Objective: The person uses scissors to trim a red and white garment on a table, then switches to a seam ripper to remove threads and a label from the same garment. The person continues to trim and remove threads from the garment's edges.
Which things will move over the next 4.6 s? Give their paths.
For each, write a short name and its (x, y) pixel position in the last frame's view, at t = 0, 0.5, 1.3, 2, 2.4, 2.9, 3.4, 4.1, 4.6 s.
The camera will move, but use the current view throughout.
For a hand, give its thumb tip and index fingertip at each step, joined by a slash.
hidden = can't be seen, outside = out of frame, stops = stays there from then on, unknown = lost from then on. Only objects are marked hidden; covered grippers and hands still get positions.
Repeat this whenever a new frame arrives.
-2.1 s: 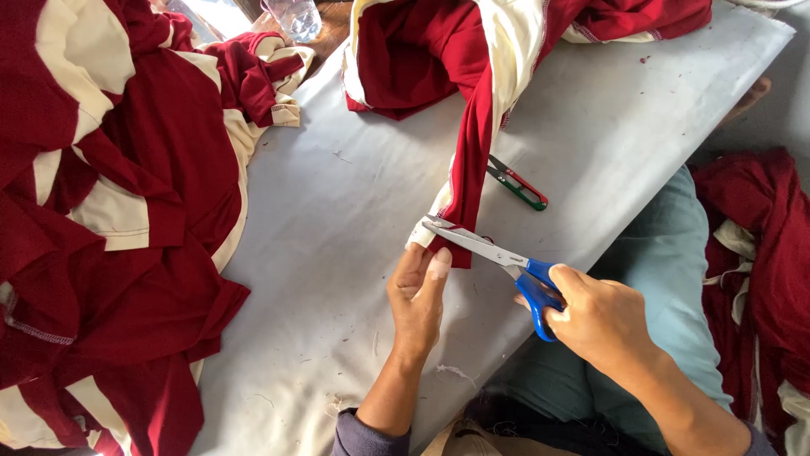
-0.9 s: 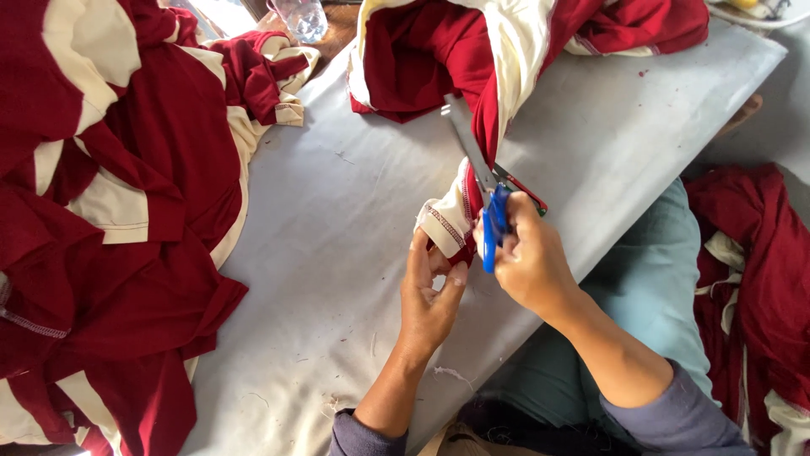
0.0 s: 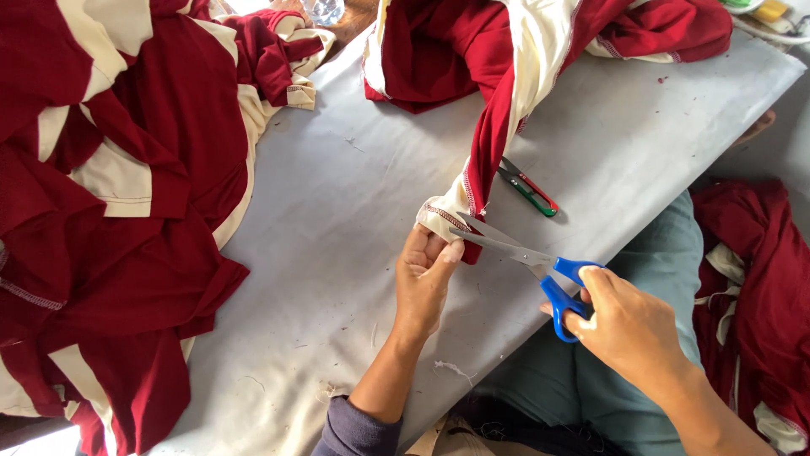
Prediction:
blue-handled scissors: (547, 266) (542, 266) (529, 265) (528, 262) (629, 186) (620, 165) stops
red and cream shirt: (509, 61) (508, 63) (503, 65) (504, 71) (496, 63) (494, 61) (492, 67) (490, 61) (492, 69)
left hand: (458, 244)/(449, 205) (452, 241)/(440, 205) (462, 248)/(455, 206) (467, 253)/(470, 230) (432, 237)/(412, 194) (448, 245)/(429, 205) (461, 249)/(447, 203) (459, 240)/(452, 210) (410, 221)/(408, 204)
right hand: (553, 311)/(587, 293) (562, 301)/(592, 300) (530, 312)/(570, 296) (533, 303)/(572, 297) (643, 235)/(665, 223) (475, 218)/(476, 201) (501, 249)/(510, 276) (508, 204)/(499, 221) (484, 245)/(486, 236)

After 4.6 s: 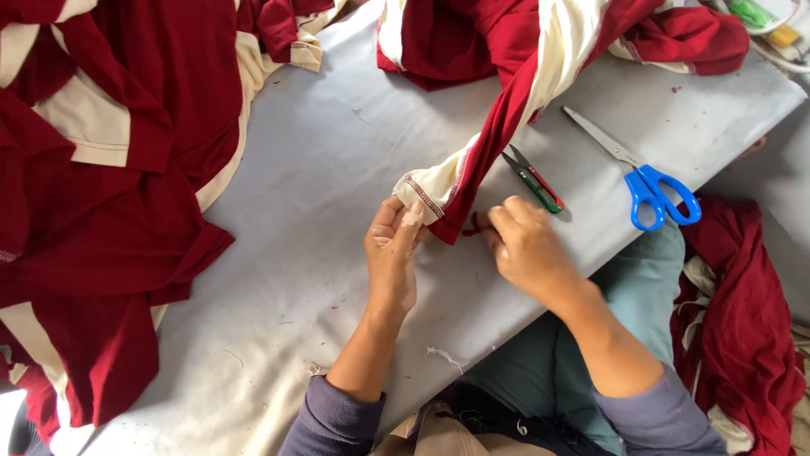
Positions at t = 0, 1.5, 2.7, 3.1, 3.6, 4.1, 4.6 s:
blue-handled scissors: (639, 170) (639, 170) (651, 170) (661, 191) (781, 118) (695, 70) (723, 78)
red and green thread snips: (534, 181) (541, 198) hidden (654, 188) (675, 102) (695, 18) (549, 133)
red and cream shirt: (529, 53) (537, 39) (488, 33) (437, 91) (439, 75) (420, 78) (426, 88)
left hand: (421, 204)/(418, 187) (477, 244)/(476, 244) (222, 223)/(209, 218) (393, 208)/(362, 171) (459, 252)/(457, 189) (440, 256)/(438, 187) (405, 207)/(405, 200)
right hand: (487, 237)/(491, 228) (546, 220)/(554, 195) (623, 188)/(657, 159) (641, 210)/(655, 205) (749, 131)/(784, 133) (668, 50)/(692, 55) (542, 129)/(540, 124)

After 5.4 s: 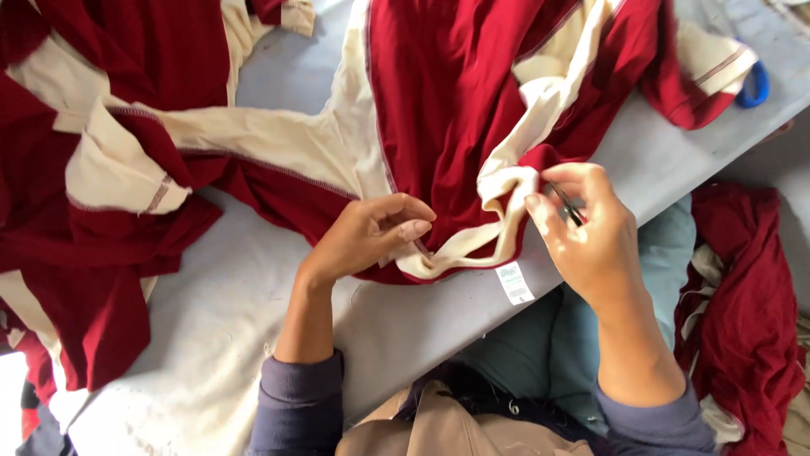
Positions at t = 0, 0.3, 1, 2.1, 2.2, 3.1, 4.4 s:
red and green thread snips: (568, 208) (566, 145) (488, 250) (532, 237) (531, 249) (536, 268) (542, 277)
red and cream shirt: (443, 114) (442, 104) (419, 103) (442, 104) (441, 103) (456, 108) (438, 119)
left hand: (427, 226)/(432, 215) (447, 280)/(462, 238) (388, 177)/(435, 179) (458, 203)/(474, 202) (451, 204)/(476, 202) (471, 216)/(488, 209) (476, 218)/(491, 215)
right hand: (527, 191)/(549, 168) (549, 141)/(558, 151) (468, 245)/(480, 230) (498, 235)/(499, 237) (497, 244)/(495, 248) (508, 261)/(522, 250) (515, 272)/(529, 268)

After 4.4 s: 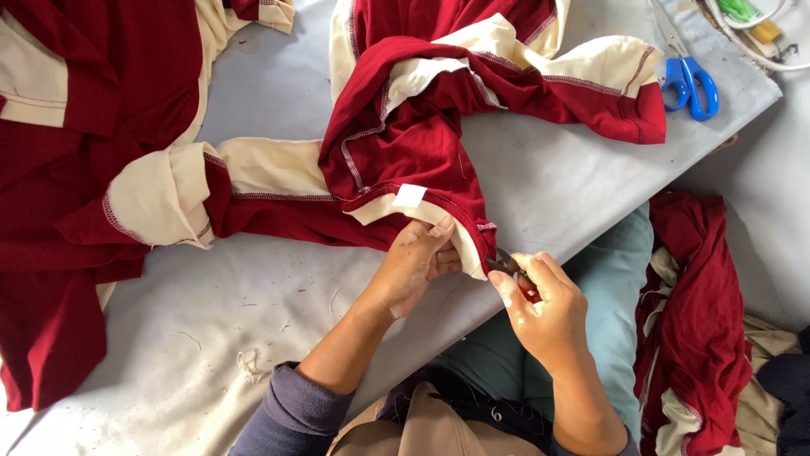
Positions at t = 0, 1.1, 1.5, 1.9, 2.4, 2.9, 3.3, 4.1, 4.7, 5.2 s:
red and green thread snips: (519, 276) (518, 268) (540, 266) (506, 289) (511, 246) (519, 280) (506, 250) (480, 291) hidden hidden
left hand: (456, 219)/(469, 216) (476, 236)/(482, 231) (441, 212)/(449, 210) (445, 216)/(452, 213) (460, 228)/(457, 219) (441, 220)/(454, 229) (443, 221)/(457, 218) (449, 221)/(465, 220) (419, 214)/(434, 214) (404, 199)/(426, 198)
right hand: (493, 272)/(506, 268) (493, 263)/(503, 250) (502, 254)/(503, 244) (473, 277)/(473, 291) (481, 237)/(476, 243) (498, 295)/(491, 283) (483, 251)/(497, 246) (458, 282)/(441, 279) (510, 255)/(517, 284) (488, 317)/(485, 323)

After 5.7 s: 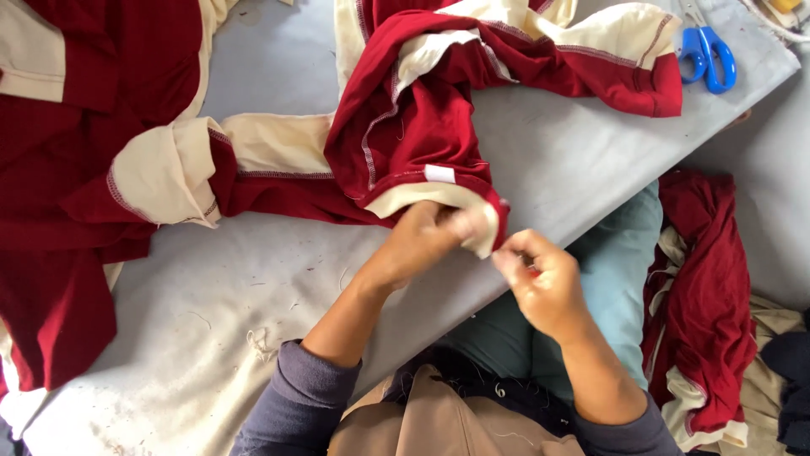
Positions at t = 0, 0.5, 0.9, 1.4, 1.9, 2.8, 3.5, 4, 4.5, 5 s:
red and green thread snips: (526, 262) (532, 281) (539, 257) (516, 256) (504, 266) (538, 262) (452, 270) (504, 220) (456, 250) (523, 220)
left hand: (483, 220)/(475, 199) (494, 221)/(485, 221) (488, 217)/(480, 209) (490, 219)/(482, 210) (483, 217)/(475, 211) (477, 210)/(470, 208) (457, 205)/(455, 201) (438, 201)/(446, 198) (426, 200)/(441, 195) (434, 203)/(449, 198)
right hand: (496, 255)/(498, 259) (500, 279)/(499, 290) (509, 255)/(524, 242) (496, 256)/(505, 249) (481, 270)/(491, 272) (502, 261)/(515, 256) (460, 270)/(454, 270) (480, 220)/(484, 208) (465, 250)/(453, 241) (491, 224)/(496, 213)

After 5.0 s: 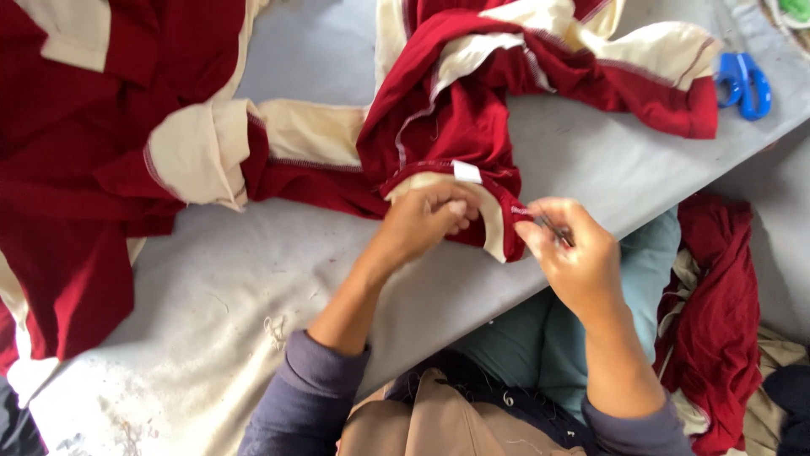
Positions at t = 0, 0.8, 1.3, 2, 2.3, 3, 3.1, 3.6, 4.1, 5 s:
red and green thread snips: (554, 229) (531, 214) (601, 259) (583, 251) (570, 290) (543, 308) (565, 283) (553, 261) (565, 268) (548, 285)
red and cream shirt: (462, 99) (462, 95) (453, 86) (487, 89) (488, 91) (483, 93) stops
left hand: (464, 204)/(479, 201) (373, 179)/(371, 164) (353, 158)/(353, 144) (480, 208)/(501, 215) (458, 187)/(492, 186) (473, 196)/(487, 183) (469, 192)/(483, 183) (485, 197)/(500, 196) (482, 202)/(498, 202) (470, 186)/(488, 184)
right hand: (520, 231)/(528, 220) (501, 217)/(501, 215) (570, 264)/(557, 268) (555, 236)/(551, 245) (531, 283)/(534, 284) (514, 305)/(522, 301) (534, 283)/(532, 267) (530, 259)/(541, 252) (532, 265)/(550, 252) (510, 285)/(514, 292)

